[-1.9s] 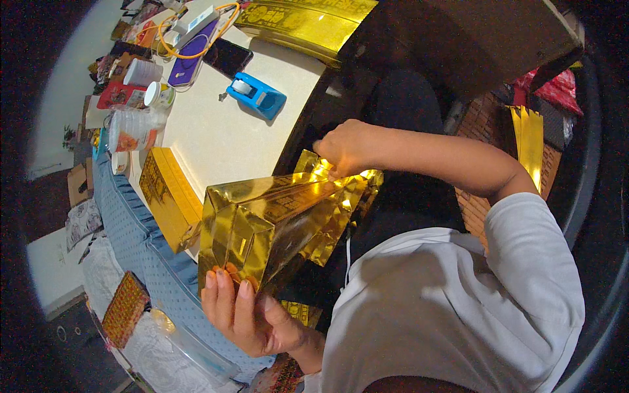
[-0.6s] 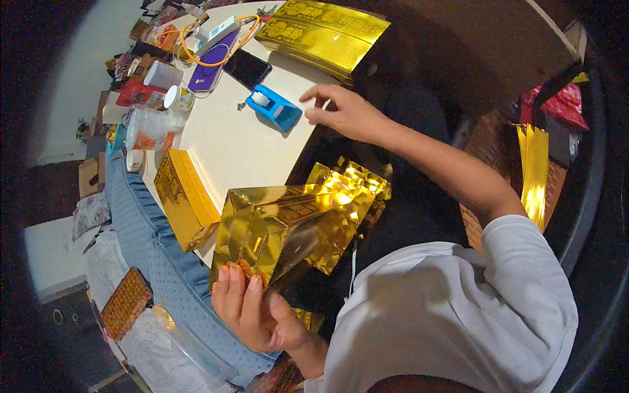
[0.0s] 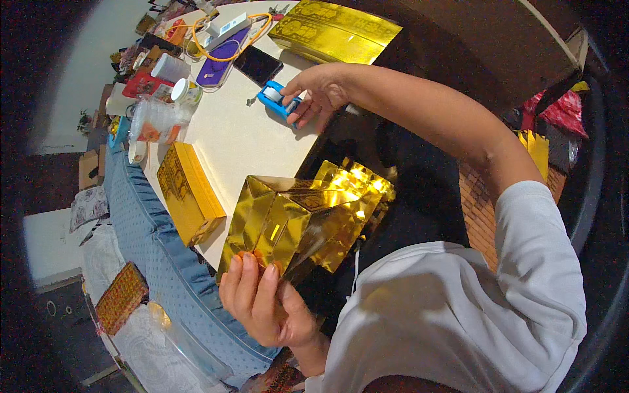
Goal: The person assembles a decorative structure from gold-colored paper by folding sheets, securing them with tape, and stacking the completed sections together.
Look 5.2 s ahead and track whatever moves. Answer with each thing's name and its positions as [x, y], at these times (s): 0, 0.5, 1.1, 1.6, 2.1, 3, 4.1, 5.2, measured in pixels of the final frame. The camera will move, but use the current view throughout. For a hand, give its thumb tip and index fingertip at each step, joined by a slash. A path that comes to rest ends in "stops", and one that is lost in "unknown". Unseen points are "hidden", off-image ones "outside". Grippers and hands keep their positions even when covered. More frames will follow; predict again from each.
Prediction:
gold foil paper structure: [303, 218] [302, 214] [302, 214] [303, 214] [292, 219] [288, 225] [304, 222] [300, 219]
left hand: [283, 282]/[271, 267] [277, 287]/[266, 268] [276, 287]/[260, 270] [279, 281]/[266, 266] [282, 283]/[269, 266] [286, 285]/[274, 267] [272, 298]/[253, 282] [276, 284]/[268, 276]
right hand: [277, 97]/[284, 107] [294, 114]/[301, 123] [303, 114]/[311, 116] [295, 110]/[304, 111] [291, 112]/[304, 114] [298, 126]/[307, 134] [336, 188]/[339, 185] [340, 179]/[342, 174]

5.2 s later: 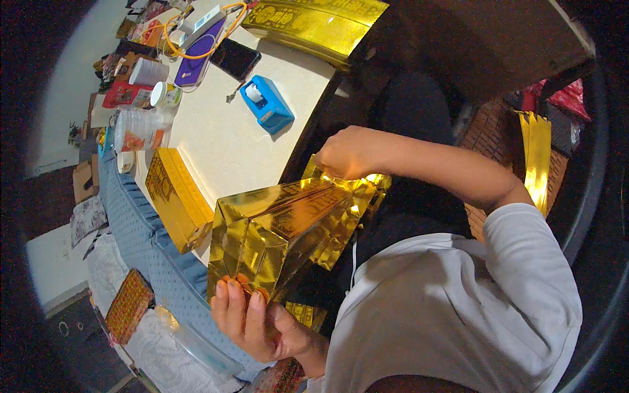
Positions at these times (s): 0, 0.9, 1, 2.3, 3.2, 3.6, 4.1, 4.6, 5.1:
left hand: [268, 301]/[258, 295] [267, 306]/[254, 296] [268, 306]/[253, 294] [272, 304]/[256, 294] [272, 305]/[256, 293] [269, 308]/[247, 293] [268, 305]/[248, 292] [269, 307]/[246, 291] [263, 304]/[241, 292]
right hand: [331, 172]/[334, 166] [326, 168]/[329, 162] [324, 170]/[328, 164] [329, 174]/[330, 169] [327, 174]/[314, 151] [328, 178]/[316, 149] [334, 170]/[311, 147] [326, 184]/[317, 150] [323, 177]/[319, 154]

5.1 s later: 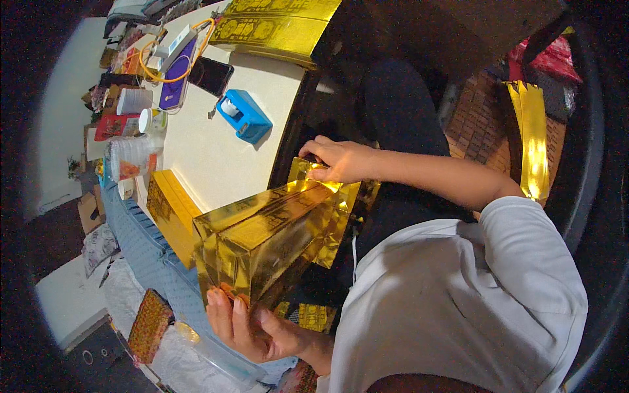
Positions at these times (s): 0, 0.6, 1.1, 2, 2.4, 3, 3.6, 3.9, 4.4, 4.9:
gold foil paper structure: [276, 228] [275, 229] [275, 230] [276, 230] [276, 235] [280, 211] [280, 198] [281, 202] [319, 131] [361, 126]
left hand: [256, 309]/[234, 299] [255, 313]/[233, 301] [256, 311]/[234, 301] [258, 309]/[238, 299] [260, 308]/[212, 304] [291, 251]/[278, 240] [304, 242]/[294, 231] [302, 243]/[296, 233] [310, 223]/[304, 210] [316, 209]/[308, 196]
right hand: [310, 177]/[305, 155] [305, 178]/[309, 150] [334, 181]/[316, 179] [339, 182]/[317, 180] [352, 186]/[341, 161] [354, 175]/[349, 159] [336, 149]/[334, 137] [330, 143]/[327, 138] [341, 117]/[336, 109] [365, 105]/[361, 94]

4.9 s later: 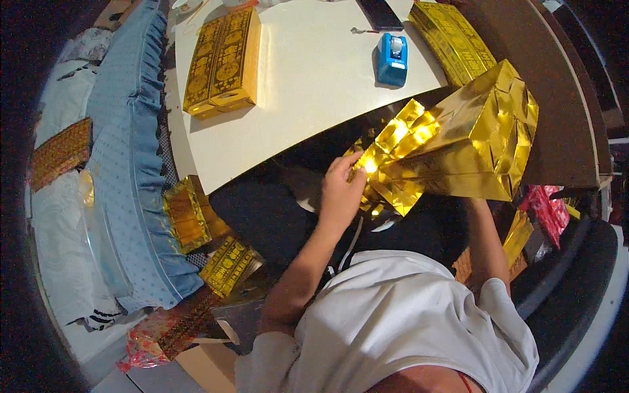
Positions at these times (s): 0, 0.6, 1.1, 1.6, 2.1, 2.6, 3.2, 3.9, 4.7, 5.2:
gold foil paper structure: [447, 147] [415, 133] [408, 142] [423, 139] [354, 163] [285, 194] [278, 187] [298, 192] [405, 149] [368, 126]
left hand: [362, 170]/[360, 156] [321, 151]/[318, 140] [323, 185]/[329, 171] [353, 172]/[338, 156] [310, 196]/[314, 184] [262, 205]/[271, 194] [256, 200]/[260, 191] [290, 199]/[287, 186] [327, 185]/[317, 164] [332, 192]/[313, 174]
right hand: [452, 139]/[452, 131] [427, 183]/[431, 161] [417, 194]/[402, 178] [420, 202]/[415, 181] [397, 220]/[390, 203] [357, 236]/[372, 171] [360, 229]/[372, 163] [393, 209]/[390, 150] [421, 178]/[416, 153] [411, 149]/[403, 143]

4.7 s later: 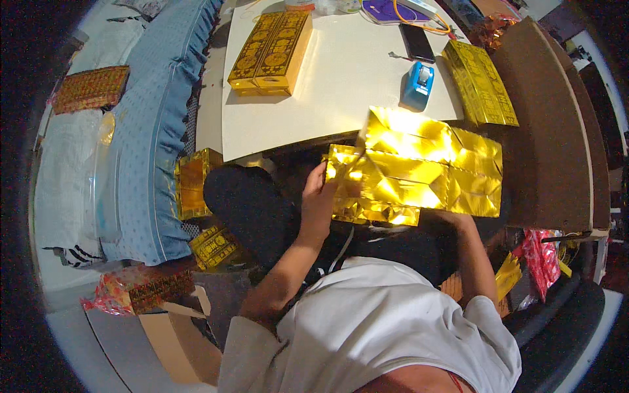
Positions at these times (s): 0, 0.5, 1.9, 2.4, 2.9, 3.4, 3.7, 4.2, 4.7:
gold foil paper structure: [413, 169] [384, 141] [357, 131] [354, 132] [355, 130] [355, 135] [354, 132] [411, 145] [406, 145]
left hand: [336, 181]/[332, 162] [339, 191]/[325, 172] [354, 230]/[354, 206] [367, 204]/[333, 170] [371, 199]/[342, 168] [370, 202]/[348, 174] [362, 202]/[346, 179] [348, 194]/[327, 165] [344, 185]/[325, 163]
right hand: [423, 201]/[423, 177] [418, 170]/[413, 165] [402, 153]/[402, 137] [402, 157]/[409, 138] [392, 169]/[422, 138] [395, 170]/[417, 139] [397, 170]/[420, 139] [411, 174]/[435, 147] [434, 135]/[454, 115]

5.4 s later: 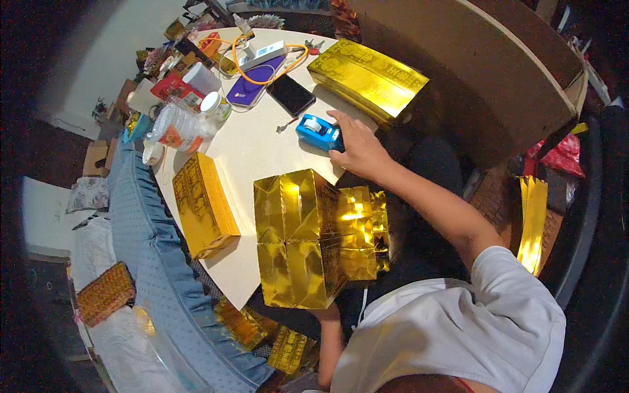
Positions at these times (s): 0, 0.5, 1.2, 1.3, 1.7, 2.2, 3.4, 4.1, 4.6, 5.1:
gold foil paper structure: [313, 238] [315, 231] [313, 231] [313, 231] [309, 230] [308, 225] [305, 218] [309, 210] [313, 205] [309, 204]
left hand: [316, 283]/[307, 272] [332, 276]/[311, 270] [334, 278]/[311, 268] [334, 277]/[313, 268] [334, 278]/[312, 269] [333, 281]/[305, 271] [360, 262]/[315, 259] [361, 261]/[319, 256] stops
right hand: [330, 154]/[330, 117] [326, 130]/[331, 135] [325, 128]/[328, 135] [328, 132]/[332, 138] [333, 139]/[343, 143] [363, 159]/[367, 157] [358, 248]/[371, 245] [366, 244]/[372, 237] [361, 244]/[377, 237] [360, 242]/[376, 235]

